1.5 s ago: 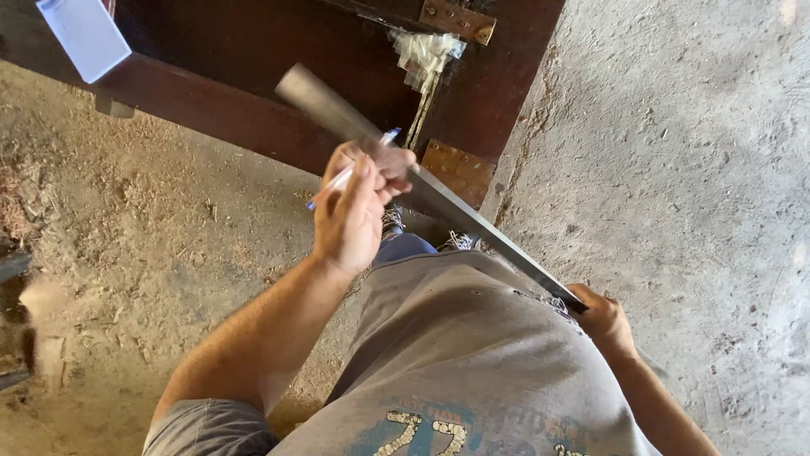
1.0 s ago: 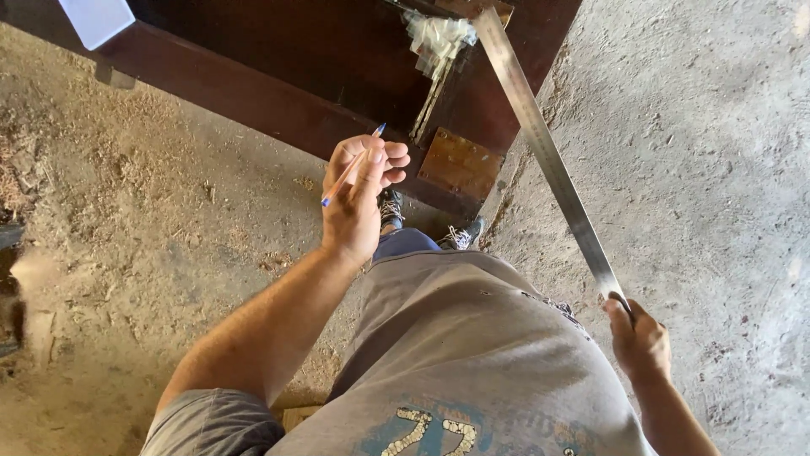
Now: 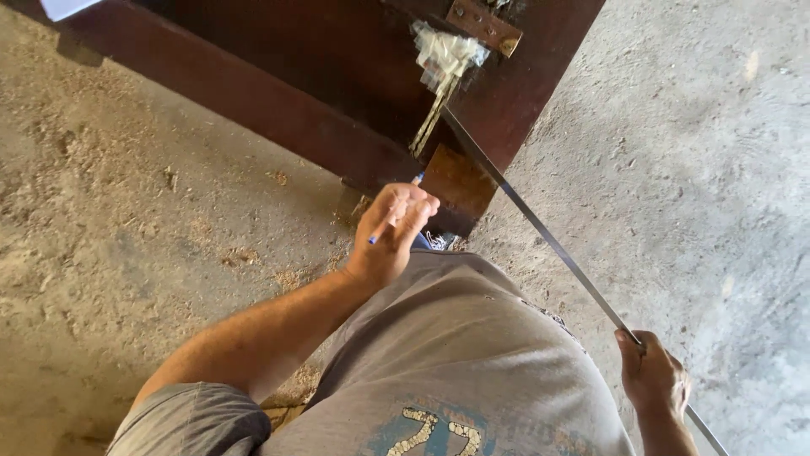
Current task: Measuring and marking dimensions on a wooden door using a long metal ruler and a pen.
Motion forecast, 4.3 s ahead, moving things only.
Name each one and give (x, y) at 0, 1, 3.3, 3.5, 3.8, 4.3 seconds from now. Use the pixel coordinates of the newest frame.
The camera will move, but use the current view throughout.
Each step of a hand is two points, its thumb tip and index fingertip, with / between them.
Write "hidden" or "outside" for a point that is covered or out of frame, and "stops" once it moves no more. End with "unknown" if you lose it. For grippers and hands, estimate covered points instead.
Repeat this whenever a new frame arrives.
long metal ruler: (582, 279) (617, 223) hidden hidden hidden (566, 214)
orange ballpoint pen with blue ends: (396, 209) (571, 188) (545, 197) (547, 202) (541, 208) (527, 213)
left hand: (426, 206)/(426, 206) (586, 215)/(584, 176) (556, 205)/(552, 199) (560, 209)/(555, 200) (550, 217)/(547, 204) (536, 215)/(534, 214)
right hand: (621, 333)/(629, 341) (720, 286)/(727, 290) unknown

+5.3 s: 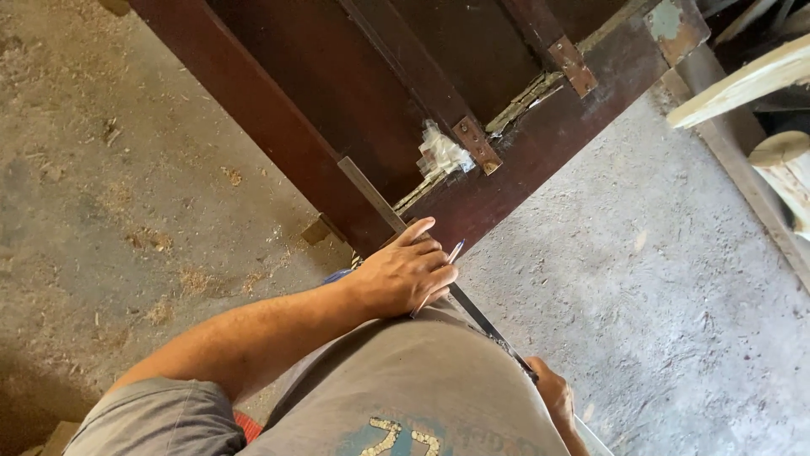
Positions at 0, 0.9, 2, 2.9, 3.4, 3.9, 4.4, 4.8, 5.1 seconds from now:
long metal ruler: (473, 312) (524, 311) (614, 237) (664, 168) (641, 124) (649, 52) (622, 54) (613, 53) (615, 53)
orange ballpoint pen with blue ends: (438, 277) (538, 286) (655, 179) (752, 94) (740, 92) (659, 111) (563, 137) (549, 140) (552, 140)
left hand: (450, 283)/(442, 279) (546, 294)/(542, 290) (665, 187)/(661, 180) (762, 87)/(754, 93) (746, 96)/(750, 91) (666, 112)/(669, 110) (573, 143)/(570, 134) (557, 141)/(553, 131) (558, 140)/(554, 132)
right hand: (516, 375)/(518, 366) (581, 368)/(573, 366) (678, 292)/(667, 285) (727, 177)/(715, 184) (738, 145)/(721, 156) (732, 124)/(705, 159) (687, 134)/(669, 167) (676, 133)/(657, 168) (679, 133)/(660, 168)

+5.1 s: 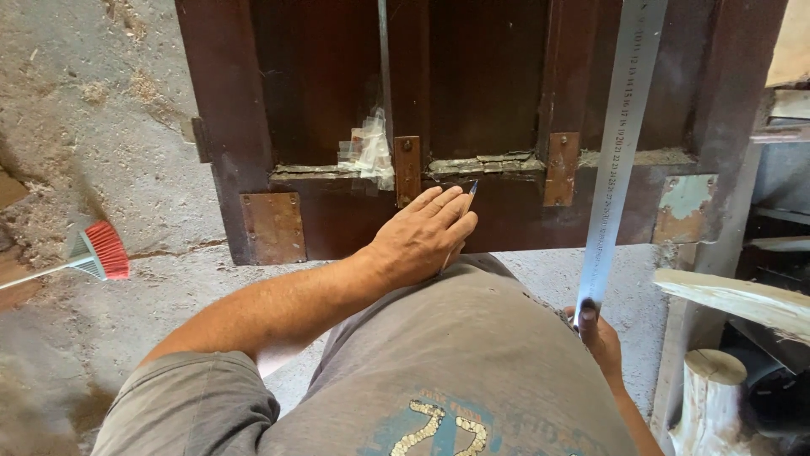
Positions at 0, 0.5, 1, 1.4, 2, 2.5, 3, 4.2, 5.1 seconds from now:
long metal ruler: (611, 187) (620, 198) (621, 197) (610, 191) (610, 188) (614, 191) (617, 199) (618, 203) (592, 180)
orange ballpoint pen with blue ends: (461, 224) (482, 225) (490, 225) (488, 225) (485, 227) (485, 227) (495, 228) (498, 230) (500, 232)
left hand: (465, 230)/(469, 218) (485, 234)/(494, 219) (489, 234)/(499, 221) (485, 235)/(497, 223) (482, 239)/(493, 225) (480, 239)/(494, 226) (487, 242)/(513, 221) (484, 251)/(515, 227) (489, 246)/(513, 230)

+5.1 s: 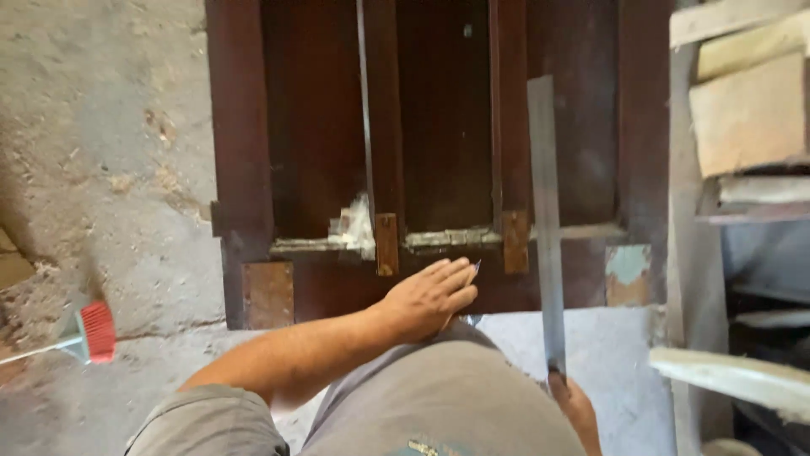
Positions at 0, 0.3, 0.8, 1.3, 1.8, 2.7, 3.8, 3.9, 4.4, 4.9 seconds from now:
long metal ruler: (549, 253) (543, 245) (550, 236) (553, 240) (554, 243) (576, 223) (570, 201) (570, 197) (574, 194) (566, 169)
orange ballpoint pen with blue ends: (462, 294) (460, 294) (450, 284) (517, 248) (565, 266) (579, 161) (547, 96) (551, 93) (553, 95) (549, 89)
left hand: (454, 307)/(473, 291) (463, 322)/(474, 292) (482, 276)/(483, 282) (534, 263)/(531, 281) (579, 277)/(558, 289) (598, 170)/(596, 174) (569, 91)/(566, 95) (568, 93)/(562, 91) (572, 95)/(559, 91) (572, 88)/(568, 94)
right hand: (553, 374)/(547, 392) (549, 362)/(541, 379) (553, 363)/(541, 375) (547, 367)/(532, 389) (581, 388)/(567, 406) (578, 433)/(569, 426) (577, 361)/(564, 385) (578, 360)/(563, 381) (581, 349)/(565, 370) (574, 356)/(567, 381)

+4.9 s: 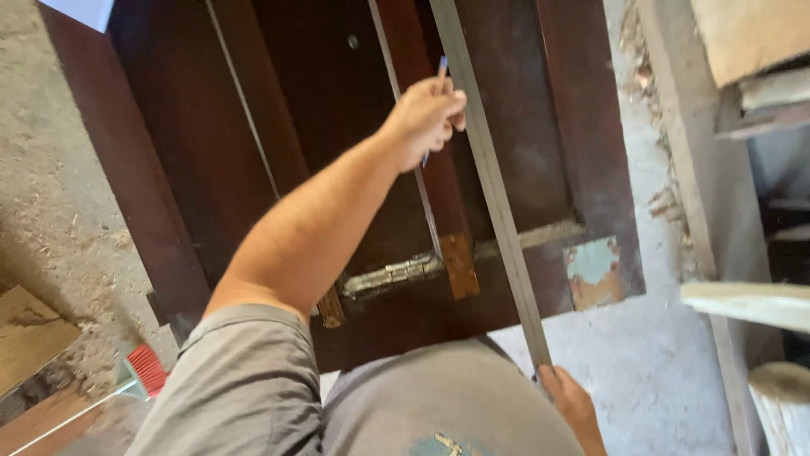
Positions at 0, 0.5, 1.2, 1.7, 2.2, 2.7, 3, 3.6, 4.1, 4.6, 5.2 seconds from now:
long metal ruler: (490, 177) (484, 153) (485, 150) (485, 150) (486, 149) (485, 150) (486, 151) (486, 153) (489, 156) stops
left hand: (461, 96)/(459, 104) (456, 100)/(436, 102) (455, 99)/(437, 100) (455, 98)/(449, 100) (454, 100)/(438, 99) (454, 100)/(443, 101) (454, 99)/(436, 100) (454, 97)/(452, 97) (457, 99)/(437, 104) (455, 100)/(432, 103) (459, 98)/(441, 103)

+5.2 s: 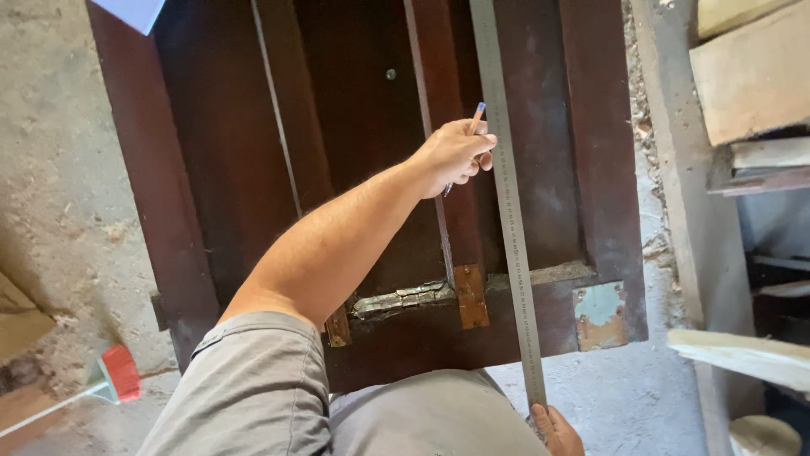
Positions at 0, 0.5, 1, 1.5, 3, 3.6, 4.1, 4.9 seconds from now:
long metal ruler: (508, 196) (508, 194) (507, 184) (508, 183) (528, 237) (537, 254) (507, 252) (517, 289)
orange ballpoint pen with blue ends: (467, 144) (470, 143) (480, 100) (481, 97) (483, 134) (484, 143) (513, 169) (550, 247)
left hand: (491, 139)/(474, 142) (494, 137)/(484, 142) (484, 109)/(484, 117) (486, 109)/(488, 117) (502, 113)/(510, 118) (511, 115)/(502, 112) (526, 155)/(532, 177) (571, 266)/(544, 271)
right hand: (532, 397)/(526, 423) (531, 397)/(525, 412) (529, 390)/(524, 412) (528, 391)/(525, 417) (544, 395)/(540, 426) (547, 392)/(546, 431) (546, 390)/(542, 430) (543, 387)/(538, 424)

